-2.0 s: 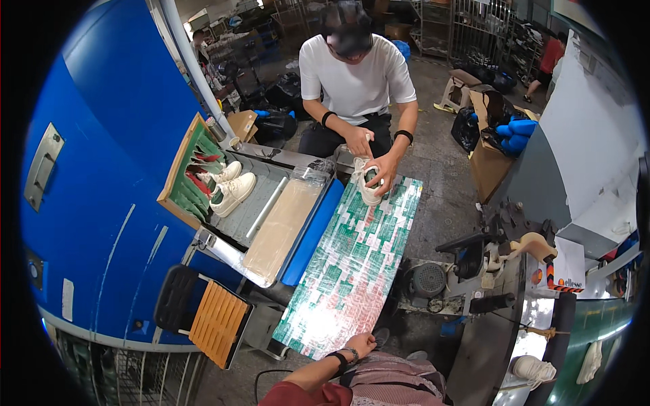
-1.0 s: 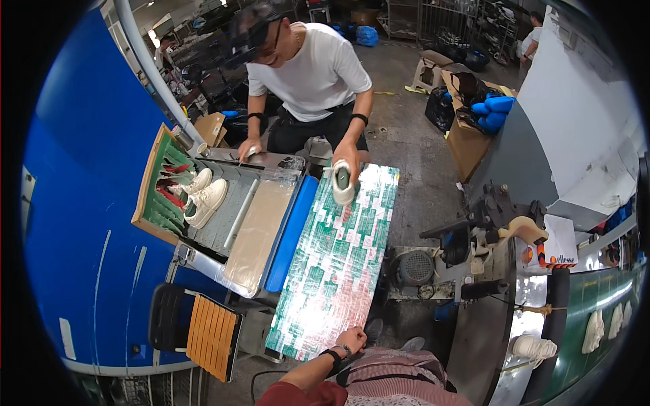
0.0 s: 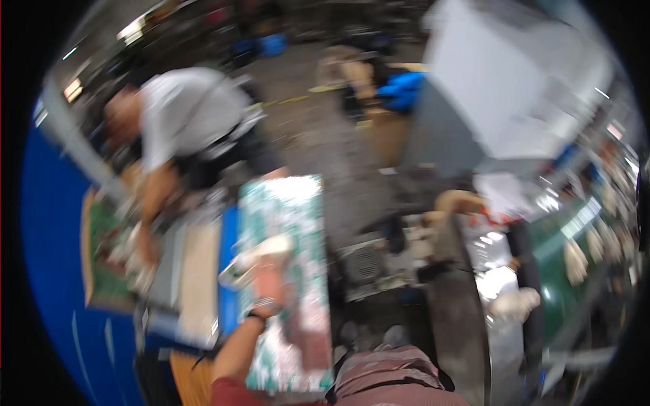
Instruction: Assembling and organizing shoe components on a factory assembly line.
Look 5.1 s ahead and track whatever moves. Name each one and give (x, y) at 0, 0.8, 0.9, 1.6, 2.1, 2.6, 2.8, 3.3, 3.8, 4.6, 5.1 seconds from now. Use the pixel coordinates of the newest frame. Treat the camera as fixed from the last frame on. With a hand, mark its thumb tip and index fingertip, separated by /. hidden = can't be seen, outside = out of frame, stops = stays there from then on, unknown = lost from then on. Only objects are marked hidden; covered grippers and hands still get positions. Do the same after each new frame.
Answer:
white sneaker: (259, 260) (425, 325) (466, 334) (465, 277) (468, 287) (464, 282) (469, 286) (435, 361) (485, 337) (508, 317) (556, 319)
white sneaker: (513, 303) (513, 303) (513, 303) (513, 303) (513, 303) (513, 303) (513, 303) (513, 303) (513, 303) (520, 298) (570, 305)
green shoe last: hidden hidden hidden hidden hidden hidden hidden (441, 282) (523, 318) (506, 370) outside
left hand: (286, 285)/(277, 270) (385, 346)/(391, 318) (424, 351)/(436, 323) (452, 296)/(444, 266) (445, 312)/(438, 294) (443, 275)/(463, 268) (444, 281)/(464, 273) (409, 364)/(409, 347) (464, 341)/(462, 321) (501, 310)/(502, 299) (533, 321)/(544, 313)
right hand: (426, 387)/(429, 384) (458, 366)/(454, 371) (473, 328)/(460, 329) (455, 262)/(476, 224) (460, 283)/(478, 240) (461, 286)/(485, 247) (463, 294)/(493, 255) (448, 280)/(429, 281) (510, 344)/(530, 327) (491, 374)/(490, 383) outside

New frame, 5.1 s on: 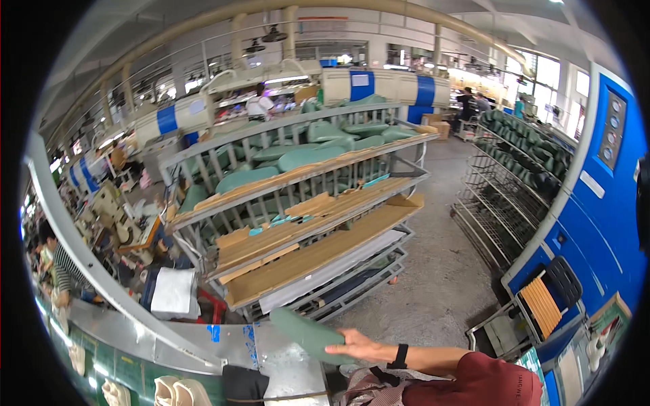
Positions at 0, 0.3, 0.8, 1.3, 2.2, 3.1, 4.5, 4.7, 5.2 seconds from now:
white sneaker: (166, 392) (176, 382) (162, 397) stops
green shoe last: (310, 336) (353, 192) hidden hidden hidden hidden hidden hidden hidden
left hand: outside outside outside (439, 393)/(441, 395) outside outside unknown
right hand: (326, 349)/(324, 340) (358, 213)/(355, 209) (308, 334)/(298, 333) (378, 346)/(376, 346) (379, 384)/(377, 385) (366, 393)/(366, 391) unknown

